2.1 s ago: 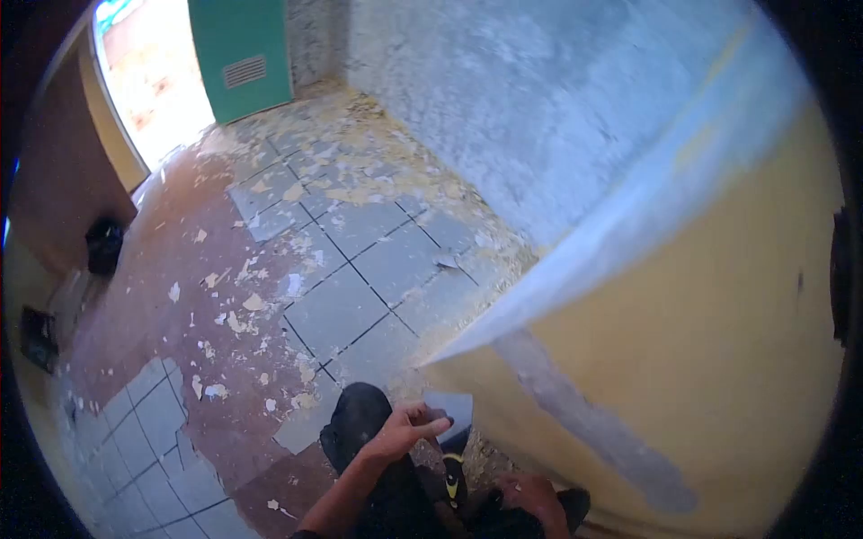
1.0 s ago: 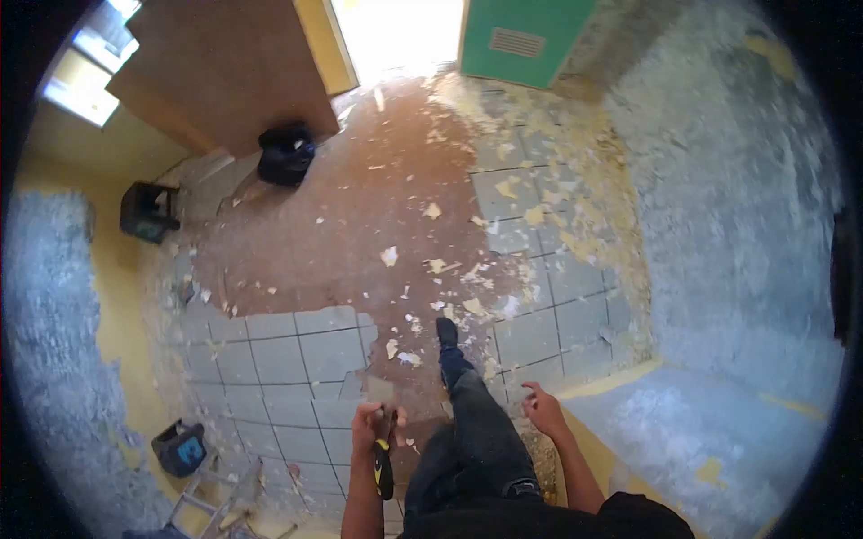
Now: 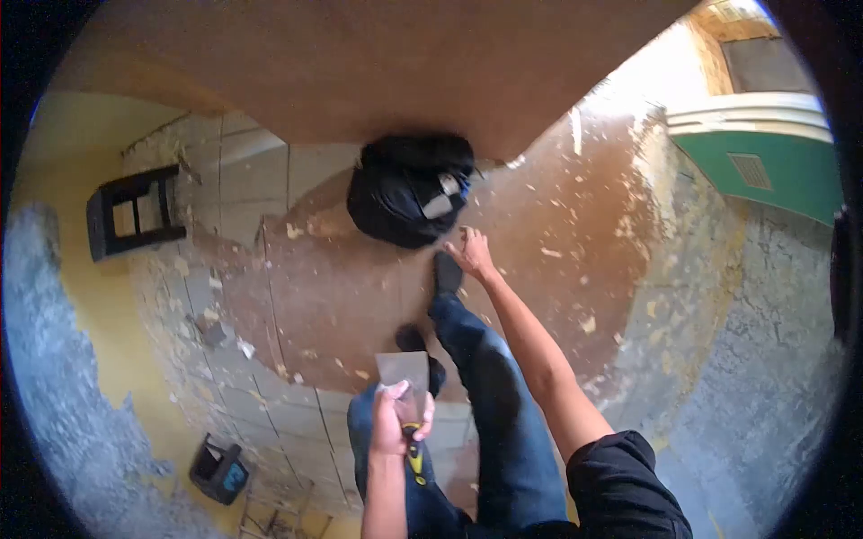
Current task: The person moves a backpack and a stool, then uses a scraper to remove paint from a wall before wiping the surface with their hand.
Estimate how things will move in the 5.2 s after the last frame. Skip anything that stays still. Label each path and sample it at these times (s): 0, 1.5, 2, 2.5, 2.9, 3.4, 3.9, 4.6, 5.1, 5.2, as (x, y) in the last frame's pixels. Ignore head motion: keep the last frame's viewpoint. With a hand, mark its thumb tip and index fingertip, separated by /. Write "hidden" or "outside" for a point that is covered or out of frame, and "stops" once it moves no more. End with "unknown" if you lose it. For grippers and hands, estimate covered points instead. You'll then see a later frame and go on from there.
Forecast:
metal paint scraper with black and yellow handle: (409, 411) (265, 391) outside outside outside outside outside outside stops
left hand: (398, 382)/(420, 395) (274, 352)/(282, 348) outside outside outside outside outside outside stops
right hand: (446, 244)/(461, 230) (445, 360)/(479, 350) outside outside outside outside outside outside outside outside

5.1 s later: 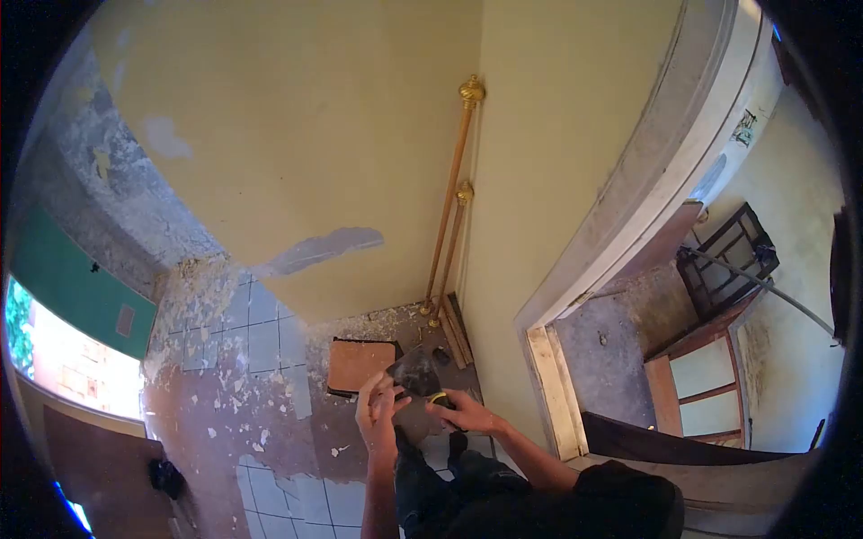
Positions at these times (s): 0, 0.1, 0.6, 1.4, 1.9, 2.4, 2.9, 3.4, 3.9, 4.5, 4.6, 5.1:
metal paint scraper with black and yellow handle: (425, 384) (417, 393) (409, 391) (411, 417) (422, 412) (379, 398) (375, 343) (350, 282) (332, 269) (319, 258) stops
left hand: (388, 390)/(381, 374) (385, 394)/(377, 379) (381, 389)/(368, 376) (383, 415)/(376, 403) (389, 420)/(383, 409) (350, 392)/(346, 385) (284, 330)/(288, 328) (335, 281)/(335, 278) (325, 264)/(329, 265) (310, 252)/(316, 257) stops
right hand: (429, 404)/(433, 409) (422, 412)/(426, 414) (415, 415)/(419, 414) (420, 437)/(424, 436) (432, 432)/(434, 429) (386, 412)/(391, 414) (369, 346)/(371, 354) (349, 285)/(349, 294) (333, 274)/(333, 279) (318, 263)/(320, 267) stops

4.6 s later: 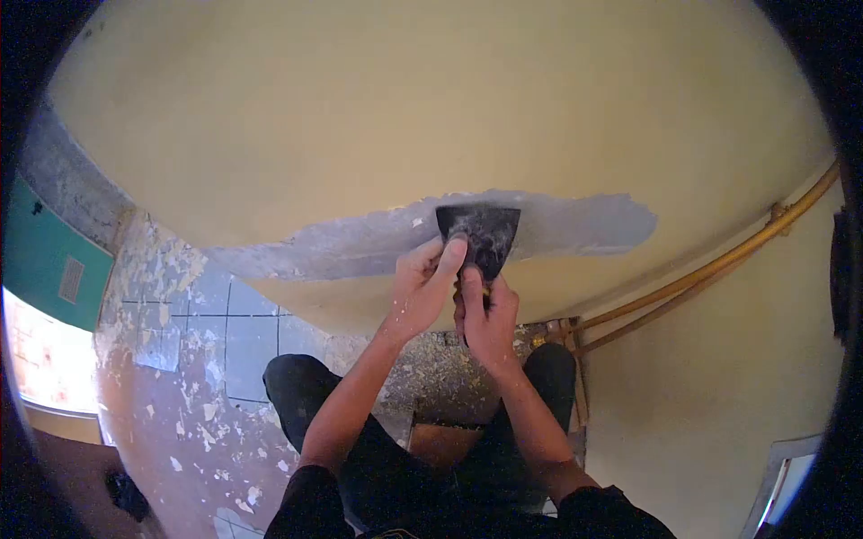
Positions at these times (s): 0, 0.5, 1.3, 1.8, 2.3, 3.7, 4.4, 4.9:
metal paint scraper with black and yellow handle: (479, 257) (475, 252) (464, 253) (460, 260) (455, 262) (472, 255) (476, 261) (467, 245)
left hand: (458, 240)/(464, 257) (447, 238)/(459, 257) (439, 233)/(452, 260) (440, 240)/(444, 270) (427, 235)/(435, 269) (452, 236)/(456, 269) (460, 241)/(458, 271) (445, 223)/(453, 259)
right hand: (465, 271)/(462, 282) (461, 268)/(458, 284) (458, 265)/(453, 285) (445, 267)/(447, 290) (441, 268)/(440, 292) (457, 264)/(449, 290) (462, 265)/(455, 289) (453, 252)/(449, 279)

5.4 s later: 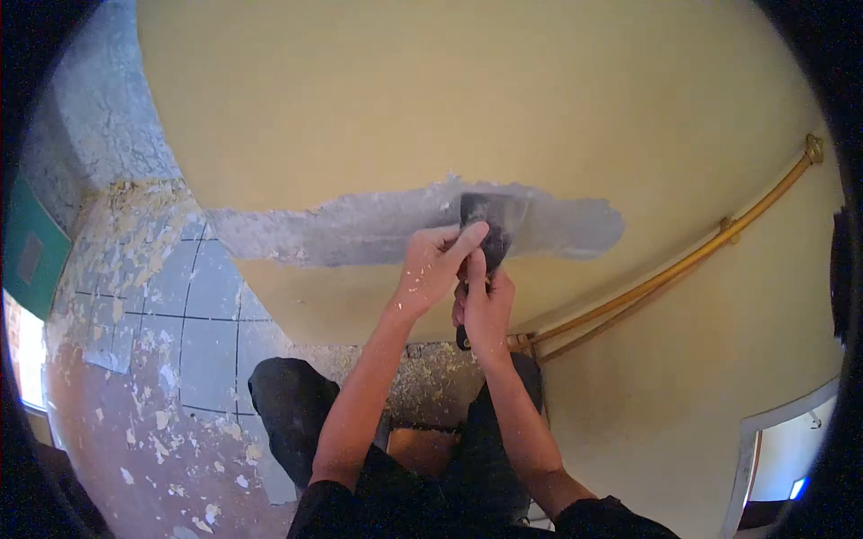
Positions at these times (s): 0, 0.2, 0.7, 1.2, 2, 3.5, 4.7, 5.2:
metal paint scraper with black and yellow handle: (489, 248) (490, 245) (489, 231) (494, 247) (481, 216) (487, 231) (486, 246) (477, 226)
left hand: (480, 219)/(472, 253) (479, 225)/(471, 259) (479, 209)/(473, 245) (490, 225)/(481, 258) (467, 191)/(467, 235) (479, 206)/(473, 245) (475, 210)/(468, 251) (468, 197)/(462, 242)
right hand: (475, 246)/(462, 270) (476, 250)/(463, 273) (477, 236)/(467, 263) (484, 247)/(474, 275) (467, 224)/(456, 245) (473, 236)/(461, 259) (469, 239)/(457, 268) (461, 231)/(448, 259)

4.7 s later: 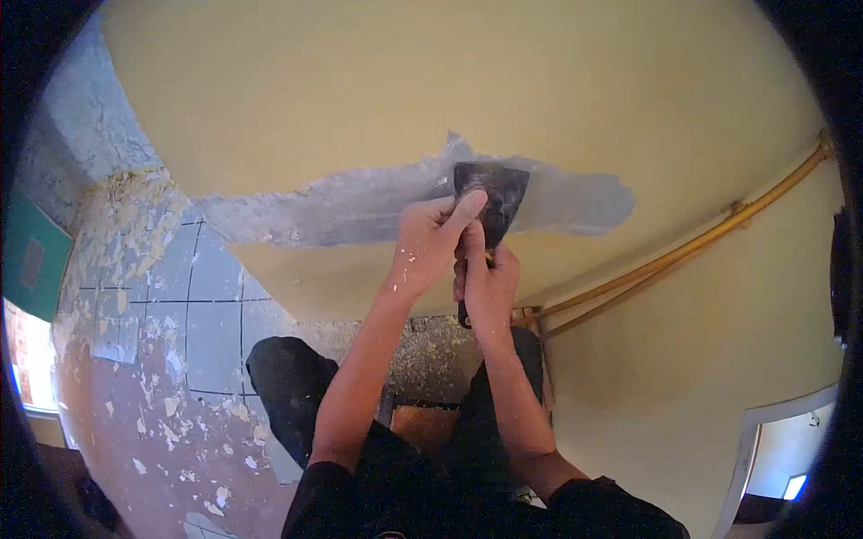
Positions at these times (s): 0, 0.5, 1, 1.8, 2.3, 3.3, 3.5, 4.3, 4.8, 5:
metal paint scraper with black and yellow handle: (488, 222) (478, 202) (474, 214) (466, 197) (467, 203) (470, 217) (470, 207) (463, 225) (460, 212) (454, 226)
left hand: (475, 185)/(469, 228) (467, 171)/(461, 219) (466, 183)/(456, 226) (455, 169)/(448, 219) (459, 175)/(449, 225) (462, 187)/(453, 233) (462, 178)/(453, 226) (455, 191)/(436, 235) (455, 183)/(441, 231) (456, 201)/(430, 239)
right hand: (469, 215)/(457, 245) (460, 207)/(447, 236) (457, 214)/(447, 243) (446, 209)/(435, 238) (449, 210)/(437, 237) (452, 226)/(441, 251) (449, 217)/(439, 243) (446, 225)/(437, 257) (441, 218)/(434, 251) (439, 223)/(433, 257)

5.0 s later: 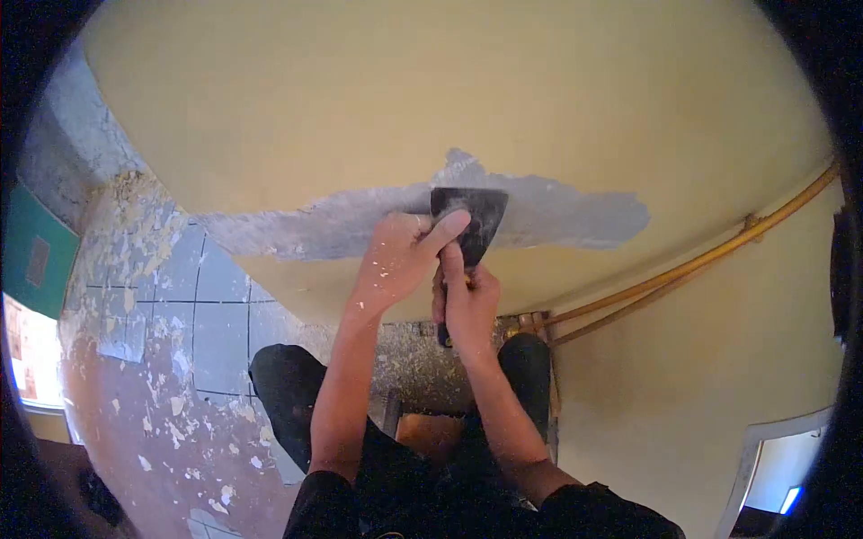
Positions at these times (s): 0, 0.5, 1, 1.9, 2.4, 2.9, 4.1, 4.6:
metal paint scraper with black and yellow handle: (465, 247) (469, 225) (471, 243) (463, 250) (471, 220) (463, 251) (500, 312) (480, 321)
left hand: (468, 221)/(440, 259) (464, 194)/(448, 244) (470, 205)/(447, 252) (457, 213)/(440, 256) (464, 183)/(453, 238) (462, 213)/(438, 261) (446, 262)/(421, 271) (460, 300)/(444, 247)
right hand: (449, 243)/(443, 276) (451, 235)/(439, 269) (450, 239)/(440, 277) (447, 246)/(435, 283) (450, 225)/(441, 260) (446, 251)/(431, 285) (496, 325)/(492, 332) (474, 325)/(480, 319)

